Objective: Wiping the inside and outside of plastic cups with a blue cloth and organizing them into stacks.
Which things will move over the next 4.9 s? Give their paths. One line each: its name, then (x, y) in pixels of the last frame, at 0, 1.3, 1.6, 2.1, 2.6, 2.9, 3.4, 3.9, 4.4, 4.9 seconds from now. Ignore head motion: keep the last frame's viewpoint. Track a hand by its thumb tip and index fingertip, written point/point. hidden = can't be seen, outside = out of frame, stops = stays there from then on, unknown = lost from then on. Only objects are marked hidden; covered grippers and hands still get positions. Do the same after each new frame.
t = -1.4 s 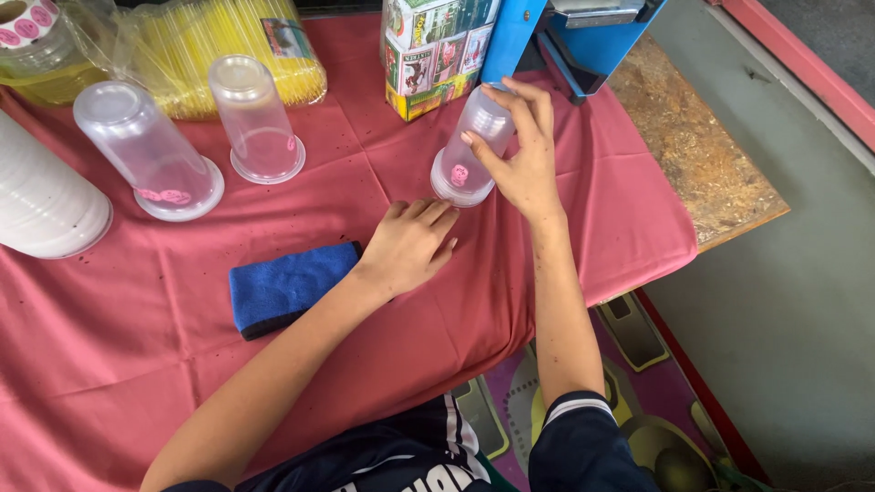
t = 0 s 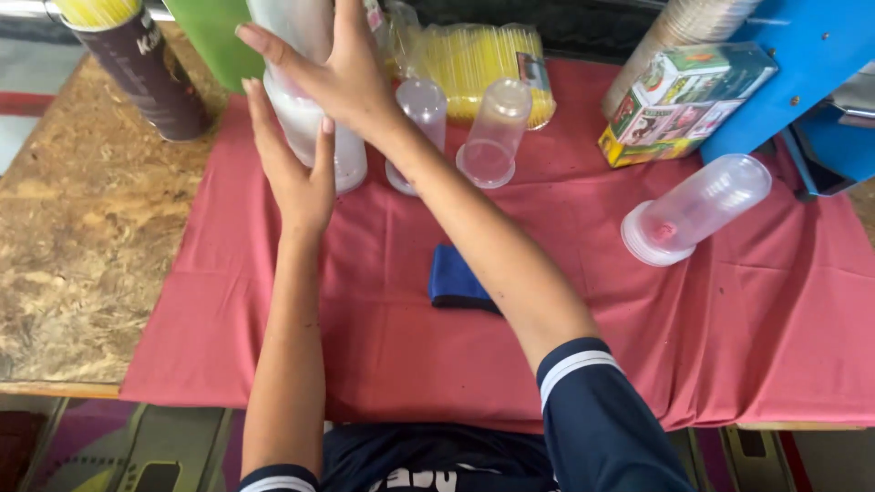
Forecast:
short stack of clear plastic cups with pink stickers: (418, 126) (439, 130) (435, 141) (437, 140) (439, 143) (442, 138) (477, 114) (495, 109) (502, 111) (506, 111)
left hand: (325, 118)/(247, 86) (430, 169)/(370, 109) (393, 162)/(378, 116) (379, 153)/(388, 120) (371, 142)/(405, 134) (377, 152)/(385, 121) (417, 173)/(448, 168) (442, 178)/(456, 160) (447, 179)/(458, 171) (451, 180)/(458, 174)

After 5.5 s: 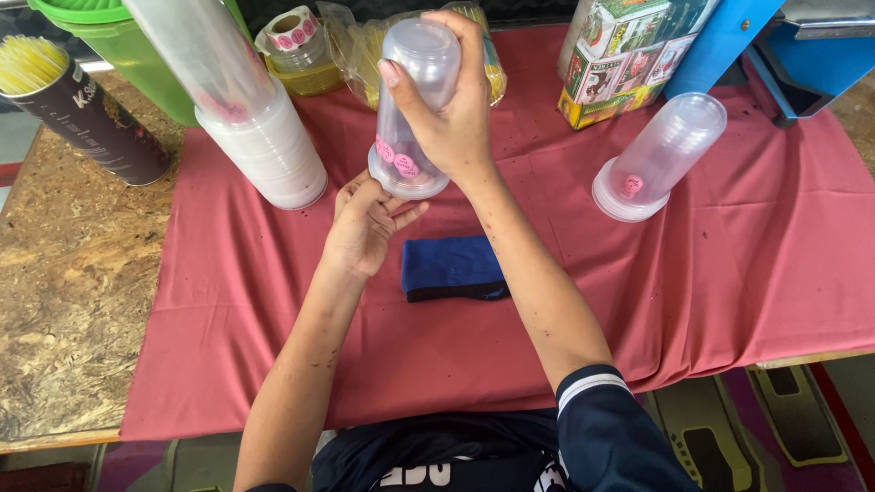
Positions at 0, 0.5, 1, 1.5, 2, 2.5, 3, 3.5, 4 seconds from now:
short stack of clear plastic cups with pink stickers: (413, 109) (412, 113) (417, 109) (432, 107) (389, 111) (365, 152) stops
tall stack of clear plastic cups: (202, 61) (202, 61) (202, 61) (202, 61) (202, 61) (202, 61) (221, 41) (226, 62) (235, 59)
taller stack of clear plastic cups: (269, 156) (269, 156) (269, 156) (269, 156) (269, 156) (269, 154) (268, 151) (267, 164) (296, 174)
left hand: (390, 189)/(393, 185) (393, 192)/(384, 196) (396, 185)/(381, 197) (395, 191)/(402, 174) (280, 165)/(261, 150) (290, 133)/(188, 122) (320, 155)/(222, 122) (318, 158)/(211, 130) (315, 174)/(253, 115)
right hand: (387, 66)/(426, 21) (387, 69)/(423, 26) (393, 66)/(427, 30) (419, 50)/(449, 17) (345, 110)/(384, 35) (287, 91)/outside (171, 57)/outside (203, 140)/(273, 15) (226, 132)/(260, 8)

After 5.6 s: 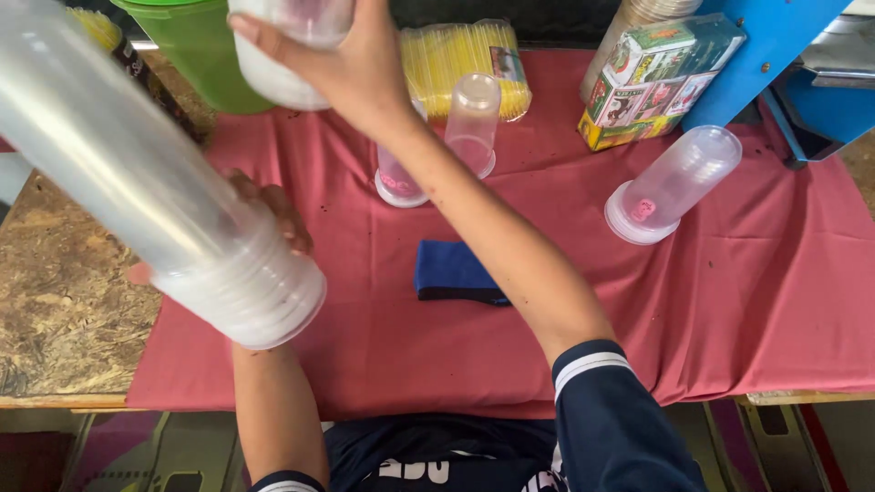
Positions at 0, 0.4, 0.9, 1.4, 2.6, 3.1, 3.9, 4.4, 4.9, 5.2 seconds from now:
tall stack of clear plastic cups: (294, 41) (266, 88) (285, 104) (276, 118) stops
taller stack of clear plastic cups: (150, 178) (143, 182) (172, 168) (335, 140) (469, 198) (490, 304) (163, 148) (158, 140) (179, 135) (179, 135)
single clear plastic cup with a pink sticker: hidden hidden hidden hidden (489, 161) (719, 128) (529, 163) (529, 163) (534, 142) (515, 114)
left hand: (138, 288)/(251, 191) (123, 271)/(239, 182) (199, 266)/(273, 182) (352, 205)/(327, 140) (422, 292)/(426, 162) (399, 335)/(478, 287) (189, 171)/(164, 117) (229, 140)/(135, 152) (241, 140)/(118, 161) (400, 188)/(337, 167)
right hand: (242, 56)/outside (265, 167)/(314, 73) (283, 186)/(332, 99) (419, 177)/(406, 107) (468, 193)/(464, 102) (686, 179)/(647, 70) (550, 159)/(566, 106) (549, 156)/(549, 124) (553, 162)/(569, 120) (546, 166)/(545, 159)

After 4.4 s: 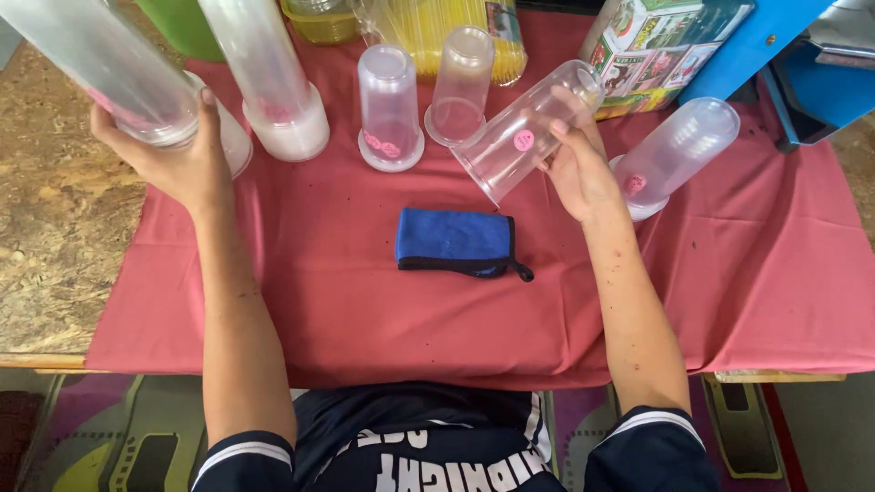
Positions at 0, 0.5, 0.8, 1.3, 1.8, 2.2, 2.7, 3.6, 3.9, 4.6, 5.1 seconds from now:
taller stack of clear plastic cups: (130, 79) (152, 72) stops
single clear plastic cup with a pink sticker: (530, 133) (537, 111) (522, 77) (409, 132) (402, 125) (377, 122) (397, 141) (426, 169) (427, 167) (430, 185) (403, 163)
folded blue cloth: (455, 242) (455, 242) (455, 242) (455, 242) (455, 242) (448, 237) (528, 161) (446, 222) (440, 239) (470, 201) (422, 265)
left hand: (210, 88)/(104, 94) (224, 90)/(86, 103) (396, 151)/(330, 123) (437, 175)/(424, 143) (431, 154)/(401, 130) (391, 130)/(370, 100) (395, 125)/(371, 107) (410, 150)/(413, 125) (391, 147)/(428, 164) (425, 175)/(431, 154) (366, 124)/(425, 135)
right hand: (552, 127)/(555, 92) (555, 133)/(575, 90) (550, 136)/(549, 129) (462, 218)/(451, 193) (453, 165)/(452, 141) (442, 269)/(431, 207) (536, 137)/(509, 136) (444, 231)/(425, 210) (440, 238)/(411, 232) (463, 210)/(455, 184) (423, 295)/(393, 260)

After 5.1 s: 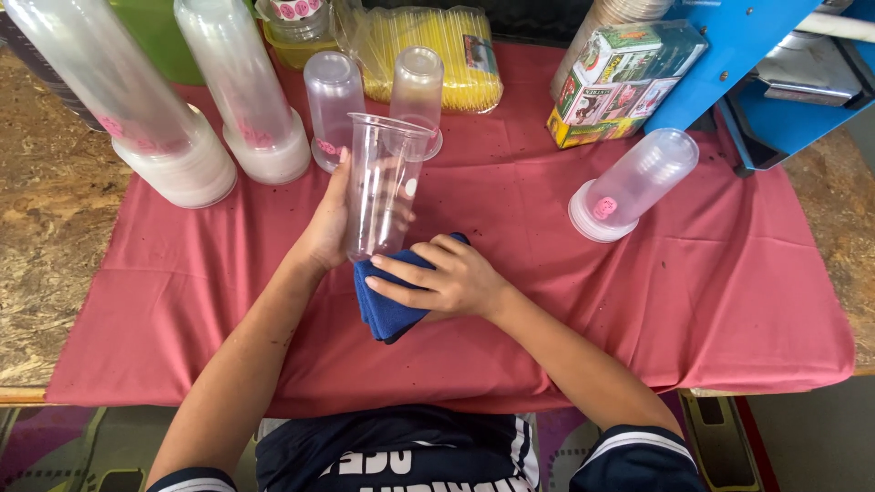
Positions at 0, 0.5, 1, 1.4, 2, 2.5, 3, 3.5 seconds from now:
single clear plastic cup with a pink sticker: (381, 187) (397, 222) (392, 210) (391, 192) (396, 223) (394, 214) (379, 187) (404, 184)
folded blue cloth: (399, 290) (438, 230) (417, 244) (409, 264) (445, 208) (434, 214) (396, 271) (414, 243)
left hand: (344, 151)/(403, 160) (402, 185)/(415, 191) (368, 163)/(400, 181) (361, 153)/(398, 171) (406, 195)/(399, 179) (368, 159)/(413, 182) (345, 163)/(367, 143) (383, 172)/(396, 149)
right hand: (402, 318)/(372, 284) (437, 248)/(426, 212) (419, 288)/(402, 232) (405, 312)/(382, 259) (439, 243)/(441, 194) (426, 247)/(428, 197) (393, 306)/(368, 273) (400, 271)/(390, 234)

